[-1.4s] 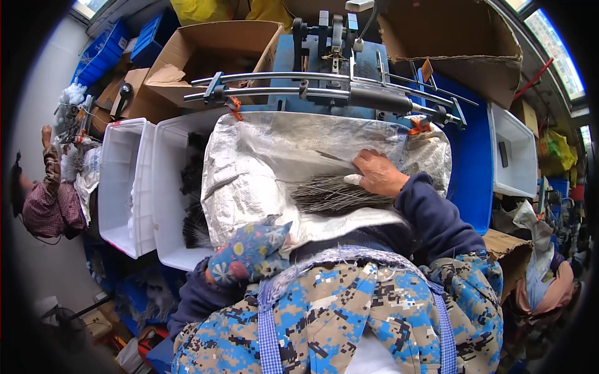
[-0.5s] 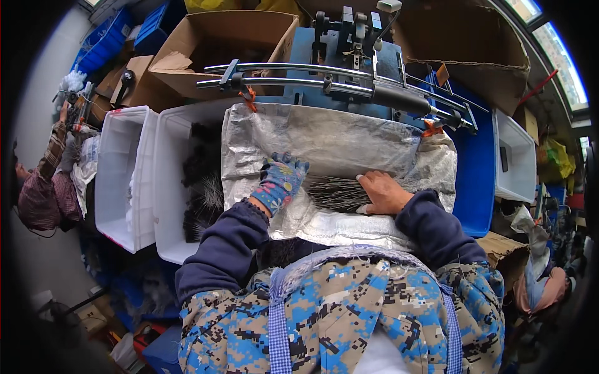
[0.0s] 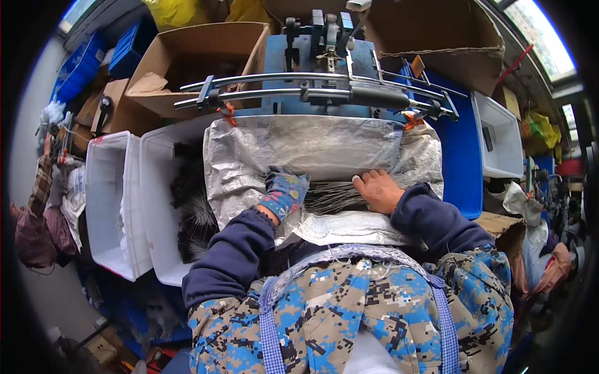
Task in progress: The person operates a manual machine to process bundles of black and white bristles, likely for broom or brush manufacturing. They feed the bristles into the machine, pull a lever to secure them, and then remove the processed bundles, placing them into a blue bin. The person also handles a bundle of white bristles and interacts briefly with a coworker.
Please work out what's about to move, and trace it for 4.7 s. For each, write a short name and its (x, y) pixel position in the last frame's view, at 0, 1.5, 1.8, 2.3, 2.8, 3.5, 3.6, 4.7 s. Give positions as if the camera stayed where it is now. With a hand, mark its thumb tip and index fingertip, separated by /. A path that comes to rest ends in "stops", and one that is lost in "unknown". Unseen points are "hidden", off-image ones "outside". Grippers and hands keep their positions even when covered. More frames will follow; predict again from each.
large bundle of metal wire stems: (335, 196) (359, 196) (367, 193) (376, 192) (362, 196) (359, 199) stops
small bunch of thin wires: hidden (434, 189) (431, 182) (422, 180) (422, 186) (418, 174) (418, 173) (406, 170)
left hand: (301, 185)/(300, 180) (364, 182)/(357, 170) (370, 163)/(361, 154) (377, 151)/(368, 143) (367, 177)/(360, 168) (363, 186)/(355, 175) stops
right hand: (368, 195)/(360, 181) (423, 186)/(437, 202) (416, 179)/(430, 189) (417, 186)/(417, 188) (414, 186)/(416, 191) (415, 185)/(416, 185) (415, 185)/(416, 185) (410, 180)/(408, 179)

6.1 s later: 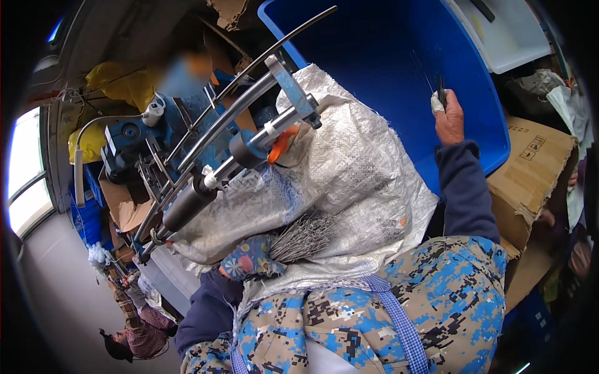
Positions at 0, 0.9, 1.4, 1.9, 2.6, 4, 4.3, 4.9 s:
large bundle of metal wire stems: (298, 240) (285, 242) (301, 226) (267, 228) (174, 217) (197, 212) (198, 206) (187, 256)
small bunch of thin wires: (439, 92) (290, 222) hidden hidden hidden hidden hidden hidden
left hand: (283, 273)/(287, 247) (283, 248)/(286, 224) (307, 251)/(315, 229) (279, 247)/(279, 224) (189, 187)/(184, 168) (212, 199)/(179, 193) (212, 200)/(192, 192) (228, 263)/(197, 242)
right hand: (431, 101)/(433, 102) (307, 227)/(301, 224) (323, 270)/(311, 266) (298, 270)/(300, 239) (163, 276)/(136, 243) (147, 292)/(120, 256) (168, 272)/(127, 230) (216, 249)/(196, 238)

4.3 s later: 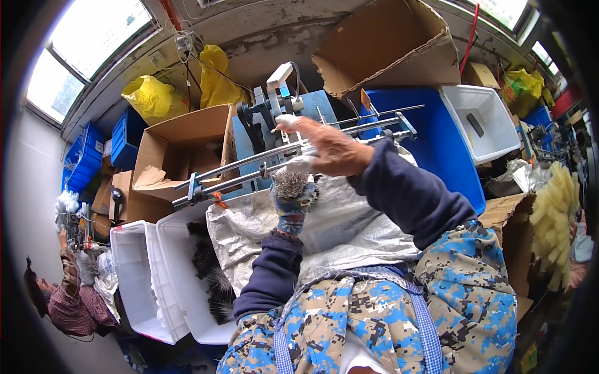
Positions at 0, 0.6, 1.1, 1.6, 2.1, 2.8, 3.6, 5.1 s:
large bundle of metal wire stems: (291, 183) (326, 171) (443, 160) (438, 203) (409, 199) (385, 212) hidden hidden
bunch of black-bristled wire brushes: hidden hidden hidden hidden hidden hidden (206, 286) (215, 273)
left hand: (308, 183)/(295, 169) (360, 185)/(345, 163) (346, 214)/(343, 204) (328, 206)/(328, 210) (326, 204)/(326, 208) (336, 207)/(333, 206) (282, 278)/(278, 272) (241, 268)/(218, 275)
right hand: (289, 179)/(283, 128) (340, 185)/(349, 158) (436, 168)/(442, 164) (437, 202)/(435, 201) (402, 206)/(409, 205) (390, 222)/(393, 221) (377, 161)/(364, 145) (271, 269)/(257, 268)

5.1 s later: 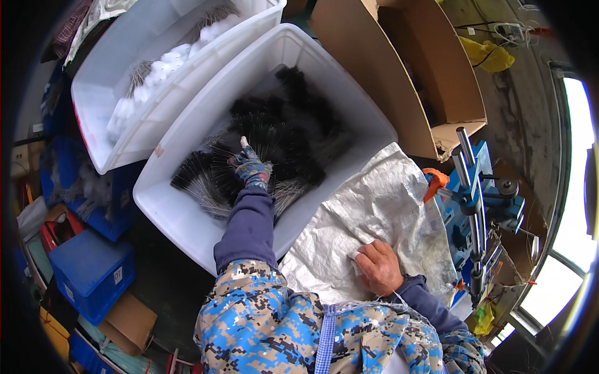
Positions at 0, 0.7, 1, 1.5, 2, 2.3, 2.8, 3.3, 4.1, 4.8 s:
bunch of black-bristled wire brushes: (250, 142) (233, 140) (209, 153) (265, 167) (403, 231) (433, 257) (437, 261) (433, 257) (418, 272) (416, 258)
left hand: (272, 165)/(242, 138) (232, 156)/(223, 142) (215, 171)/(213, 155) (266, 202)/(279, 169) (371, 252)/(383, 216) (391, 261)/(412, 233) (404, 273)/(415, 246) (401, 271)/(417, 242) (349, 248)/(372, 208) (308, 236)/(312, 213)
right hand: (363, 272)/(358, 260) (360, 270)/(358, 259) (359, 267)/(357, 258) (345, 215)/(345, 192) (376, 257)/(380, 234) (397, 280)/(396, 263) (408, 270)/(406, 265) (440, 282)/(440, 283) (422, 278)/(423, 271) (404, 265)/(408, 231)

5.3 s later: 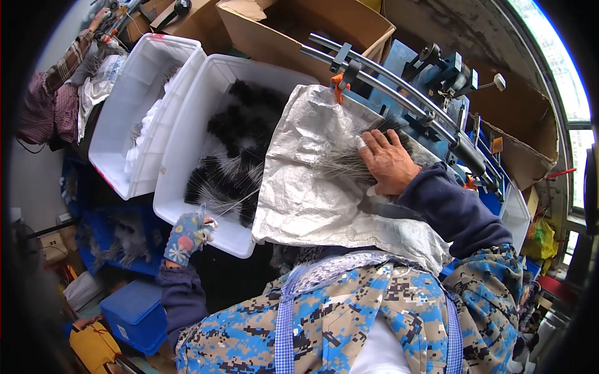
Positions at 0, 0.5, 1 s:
left hand: (215, 224)/(213, 217) (386, 217)/(392, 206) (212, 205)/(216, 202)
right hand: (375, 185)/(365, 144) (361, 179)/(355, 168) (383, 193)/(362, 147)

